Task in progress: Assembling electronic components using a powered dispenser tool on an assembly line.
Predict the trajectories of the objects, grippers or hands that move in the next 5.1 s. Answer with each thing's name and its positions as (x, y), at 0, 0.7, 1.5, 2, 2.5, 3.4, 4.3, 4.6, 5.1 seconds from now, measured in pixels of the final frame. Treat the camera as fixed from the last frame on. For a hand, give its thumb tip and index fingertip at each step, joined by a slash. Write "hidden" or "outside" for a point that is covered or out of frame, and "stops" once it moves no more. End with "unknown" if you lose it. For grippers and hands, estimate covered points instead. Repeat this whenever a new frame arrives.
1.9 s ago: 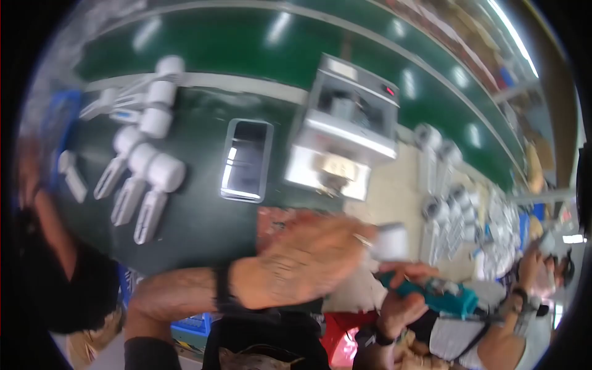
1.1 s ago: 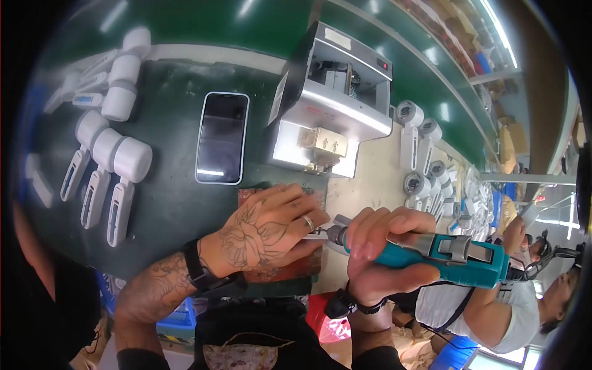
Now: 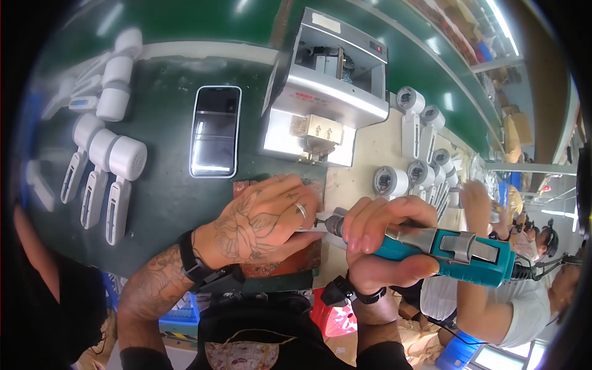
teal electric screwdriver: (430, 250) (448, 155) (438, 224) (424, 219) (432, 148) (419, 251) (433, 294) (428, 294) (422, 286)
white handheld fan: (319, 229) (321, 220) (322, 217) (323, 218) (320, 218) (319, 215) (42, 169) (35, 195) (35, 195)
left hand: (308, 238)/(307, 220) (310, 232)/(312, 202) (310, 234)/(313, 204) (314, 234)/(317, 204) (309, 232)/(310, 204) (303, 228)/(309, 203) (43, 186)/(33, 171) (169, 173)/(156, 139) (204, 166)/(194, 132)
right hand: (435, 295)/(397, 199) (473, 158)/(398, 109) (444, 243)/(395, 180) (422, 232)/(385, 200) (415, 142)/(376, 114) (414, 271)/(380, 223) (438, 313)/(416, 271) (430, 314)/(408, 271) (421, 310)/(398, 262)

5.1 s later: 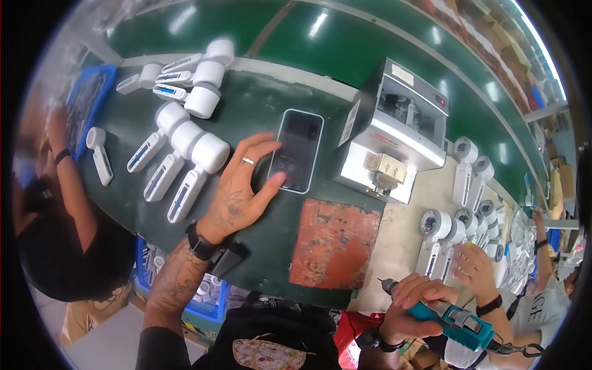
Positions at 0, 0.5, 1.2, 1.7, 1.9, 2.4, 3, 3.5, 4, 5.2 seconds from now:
teal electric screwdriver: (444, 316) (447, 320) (450, 326) (448, 354) (447, 345) (455, 319) (461, 280) (459, 273) (461, 274) (478, 233)
white handheld fan: (431, 242) (431, 242) (431, 242) (435, 237) (434, 228) (374, 242) (371, 245) (368, 243) (369, 245) (373, 238)
left hand: (281, 177)/(278, 145) (284, 173)/(279, 138) (294, 178)/(291, 151) (430, 276)/(440, 254) (416, 255)/(427, 237) (362, 247)/(372, 227) (363, 251)/(371, 232) (358, 253)/(362, 234) (358, 253)/(357, 236) (357, 249)/(370, 224)

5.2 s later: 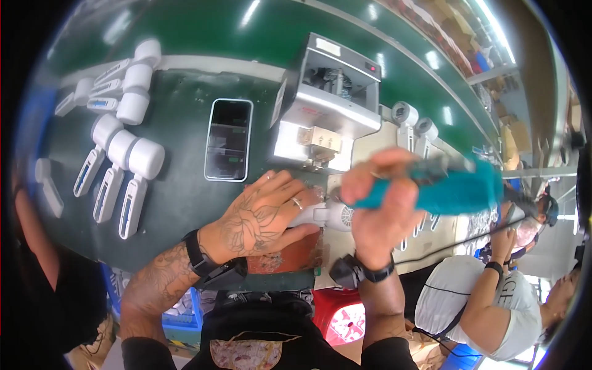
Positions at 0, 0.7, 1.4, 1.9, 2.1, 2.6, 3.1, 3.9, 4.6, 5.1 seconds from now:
teal electric screwdriver: (427, 189) (409, 208) (408, 154) (409, 238) (406, 227) (397, 233) (444, 221) (414, 228) (409, 227) (408, 226)
white handheld fan: (322, 215) (317, 218) (322, 218) (320, 216) (320, 212) (309, 227) (72, 137) (50, 150) stops
left hand: (309, 228)/(316, 201) (308, 232)/(317, 198) (305, 229)/(314, 203) (304, 225)/(315, 203) (303, 221)/(315, 199) (302, 238)/(314, 222) (64, 166)/(50, 144) (217, 170)/(208, 131) (217, 172)/(212, 134) (218, 172)/(213, 135)
right hand: (409, 189)/(375, 159) (391, 212)/(370, 189) (384, 144)/(356, 134) (412, 251)/(381, 203) (398, 241)/(371, 205) (387, 239)/(363, 218) (460, 219)/(440, 198) (415, 244)/(393, 204) (409, 246)/(392, 207) (408, 247)/(387, 207)

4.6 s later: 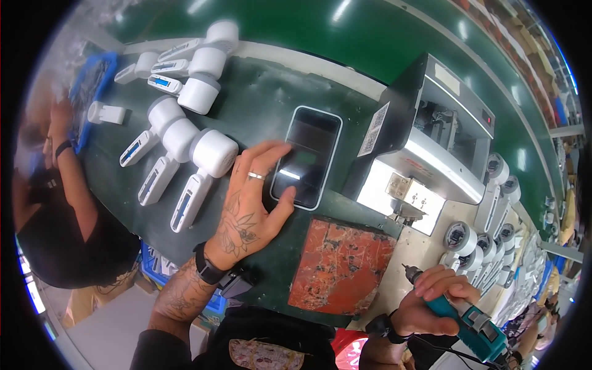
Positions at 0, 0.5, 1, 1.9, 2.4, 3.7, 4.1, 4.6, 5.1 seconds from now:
teal electric screwdriver: (462, 317) (462, 318) (460, 321) (459, 318) (455, 315) (459, 305) (459, 302) (457, 303) (444, 351)
white handheld fan: (202, 178) (202, 178) (202, 178) (202, 178) (202, 178) (135, 146) stops
white handheld fan: (169, 162) (169, 162) (169, 162) (169, 162) (169, 162) (113, 157) (115, 150) stops
white handheld fan: (151, 135) (151, 135) (151, 135) (151, 135) (151, 135) (105, 129) stops
white handheld fan: (181, 89) (181, 89) (181, 89) (181, 89) (181, 89) (181, 89) (155, 96) (128, 106) (129, 105)
white handheld fan: (191, 65) (191, 65) (191, 65) (191, 65) (191, 65) (191, 65) (160, 74) (126, 88) (132, 85)
white handheld fan: (204, 42) (204, 42) (204, 42) (204, 42) (204, 42) (204, 42) (195, 37) (139, 56) (143, 55)
white handheld fan: (136, 69) (136, 69) (136, 69) (136, 69) (136, 69) (136, 69) (136, 69) (100, 86) (106, 83)
left hand: (285, 191)/(287, 148) (285, 191)/(287, 150) (288, 193)/(290, 150) (286, 191)/(289, 149) (289, 195)/(289, 158) (156, 129)/(129, 99) (243, 72)/(234, 36) (187, 65)/(170, 42) (446, 274)/(458, 243)
right hand: (452, 340)/(456, 287) (451, 342)/(452, 287) (449, 341)/(450, 288) (447, 338)/(449, 282) (433, 331)/(445, 283) (443, 315)/(446, 270) (447, 314)/(448, 265) (445, 320)/(449, 265) (436, 360)/(442, 318)

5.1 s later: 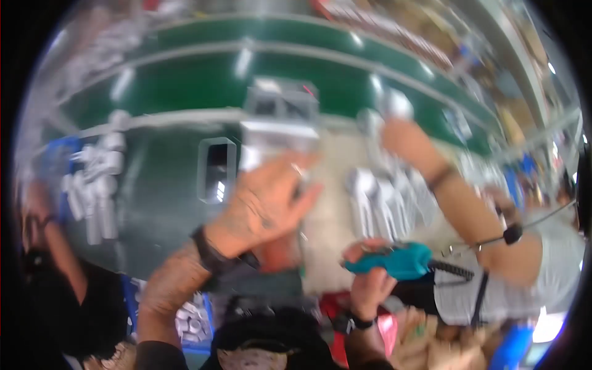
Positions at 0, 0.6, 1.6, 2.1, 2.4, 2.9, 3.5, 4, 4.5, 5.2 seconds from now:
teal electric screwdriver: (390, 262) (391, 288) (399, 228) (323, 133) (334, 163) (342, 180) (343, 168) (329, 155) (346, 201) (427, 245)
white handheld fan: (362, 201) (362, 211) (304, 224) (294, 216) (291, 215) (293, 215) (294, 216) (289, 216) (294, 213) (272, 240)
left hand: (318, 187)/(312, 165) (371, 221)/(358, 210) (302, 226)/(299, 209) (291, 229)/(292, 205) (292, 228)/(290, 206) (292, 230)/(292, 206) (295, 230)/(293, 209) (290, 229)/(288, 207) (287, 224)/(291, 206) (261, 252)/(262, 233)
right hand: (380, 266)/(372, 241) (384, 300)/(375, 267) (405, 240)/(373, 217) (303, 132)/(298, 133) (316, 159)/(308, 154) (326, 185)/(321, 170) (329, 163)/(318, 160) (309, 149)/(305, 150) (331, 206)/(325, 189) (442, 254)/(416, 218)

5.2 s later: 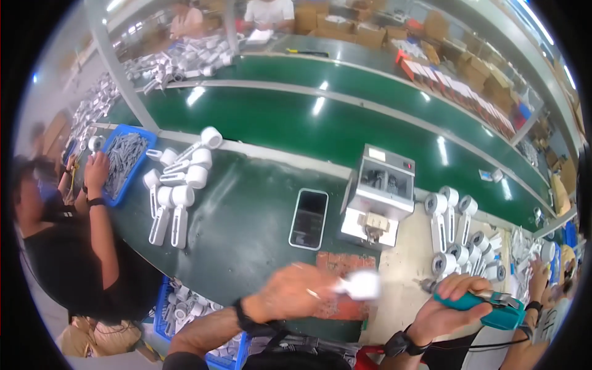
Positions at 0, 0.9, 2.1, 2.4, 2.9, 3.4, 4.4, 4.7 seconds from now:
teal electric screwdriver: (479, 304) (457, 278) (455, 278) (455, 278) (455, 278) (450, 276) (450, 277) (456, 279)
white handheld fan: (344, 286) (205, 187) stops
left hand: (331, 295)/(336, 278) (303, 222)/(299, 195) (308, 225)/(306, 195) (315, 199)/(319, 189) (286, 210)/(292, 198) (299, 226)/(297, 187) (304, 229)/(300, 191) (309, 225)/(308, 192)
right hand: (490, 312)/(475, 281) (448, 284)/(446, 256) (448, 286)/(442, 258) (450, 286)/(446, 257) (451, 292)/(442, 258) stops

